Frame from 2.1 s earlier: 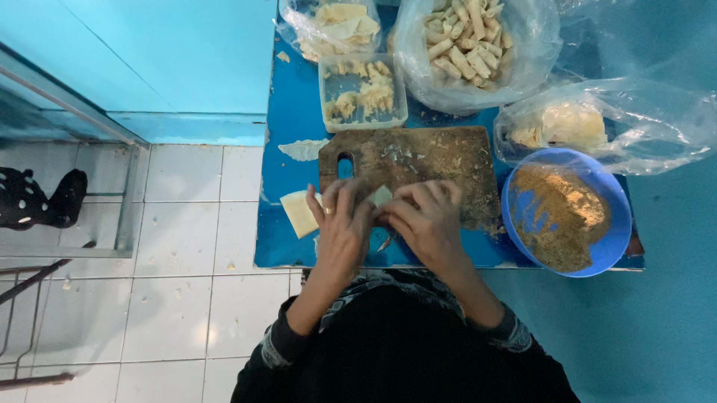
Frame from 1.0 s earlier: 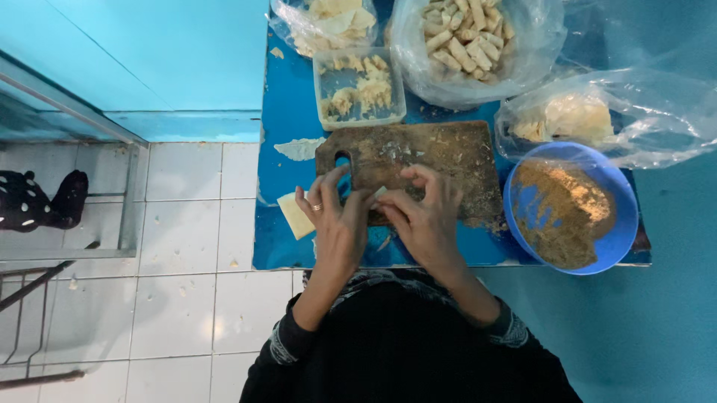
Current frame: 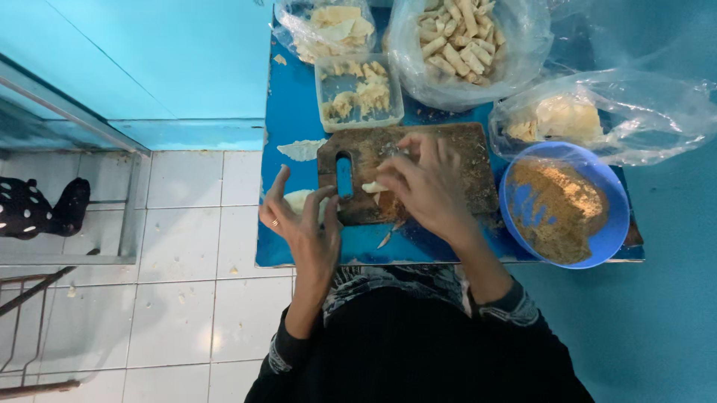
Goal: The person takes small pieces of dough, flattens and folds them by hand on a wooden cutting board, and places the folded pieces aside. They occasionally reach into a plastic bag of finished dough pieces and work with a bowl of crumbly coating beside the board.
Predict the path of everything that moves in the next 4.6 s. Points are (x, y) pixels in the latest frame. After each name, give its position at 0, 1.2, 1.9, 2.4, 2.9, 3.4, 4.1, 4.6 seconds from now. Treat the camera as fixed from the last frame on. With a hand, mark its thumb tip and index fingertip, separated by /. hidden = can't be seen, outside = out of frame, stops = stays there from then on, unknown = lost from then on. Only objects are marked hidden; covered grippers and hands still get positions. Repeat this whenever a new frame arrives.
small rolled dough wrapper: (374, 187) (377, 205) (370, 195) (368, 191) (368, 194) stops
dark-handled knife: (632, 229) (632, 229) (632, 229) (634, 214) outside (437, 245) (424, 246) (395, 221)
left hand: (337, 199)/(333, 191) (381, 221)/(379, 205) (361, 202)/(363, 193) (365, 199)/(360, 190) (365, 202)/(361, 190) (368, 202)/(362, 199) stops
right hand: (380, 180)/(389, 169) (386, 216)/(374, 212) (632, 231)/(650, 200) (630, 228)/(635, 203) (677, 316)/(674, 310) (446, 272)/(447, 239) (448, 279)/(448, 245) (422, 267)/(420, 233)

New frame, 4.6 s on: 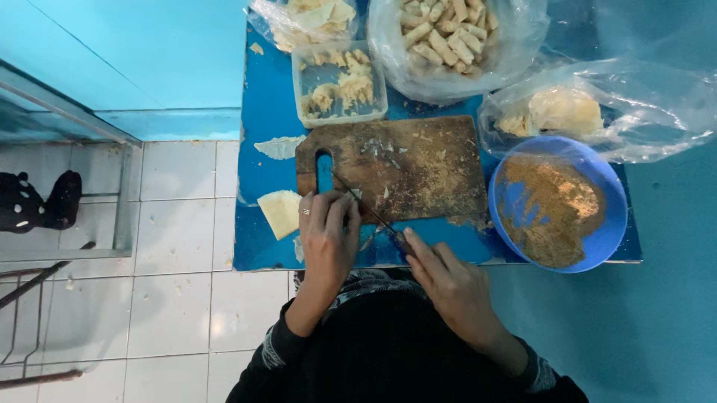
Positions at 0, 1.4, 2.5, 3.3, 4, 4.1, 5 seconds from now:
small rolled dough wrapper: (354, 195) (340, 197) hidden hidden hidden hidden hidden
dark-handled knife: (381, 221) outside (622, 224) (621, 229) hidden hidden hidden
stack of pale dough wrappers: (279, 213) (279, 213) (279, 213) (295, 211) (374, 207) (371, 207) (383, 214)
left hand: (354, 204)/(349, 199) (333, 192)/(332, 179) (305, 152)/(299, 136) (289, 207)/(282, 191) (368, 213)/(360, 200) (371, 212)/(361, 202) (365, 215)/(372, 188)
right hand: (410, 266)/(408, 231) (688, 302)/(713, 294) (634, 230)/(657, 204) (635, 231)/(668, 212) (402, 251)/(420, 183) (389, 233)/(405, 169) (402, 196)/(396, 152)

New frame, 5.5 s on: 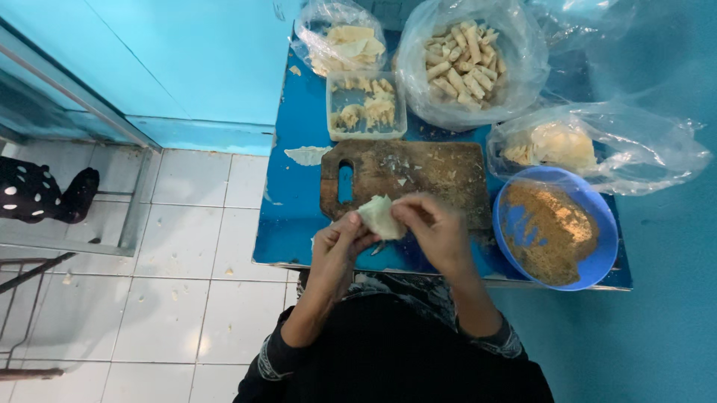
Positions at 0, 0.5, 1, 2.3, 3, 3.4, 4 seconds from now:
stack of pale dough wrappers: (381, 218) (364, 218) (336, 221) (334, 221) (353, 221) stops
thin dough wrapper sheet: hidden (386, 223) (382, 186) stops
left hand: (353, 216)/(376, 215) (374, 232)/(371, 220) (331, 224)/(333, 208) (329, 226)/(329, 215) (357, 232)/(358, 225) (357, 231)/(357, 233) (360, 236)/(357, 236)
right hand: (394, 209)/(394, 199) (397, 221)/(392, 214) (380, 207)/(385, 193) (385, 221)/(388, 206) (382, 228)/(380, 218) (383, 232)/(380, 229) (378, 236)/(374, 233)

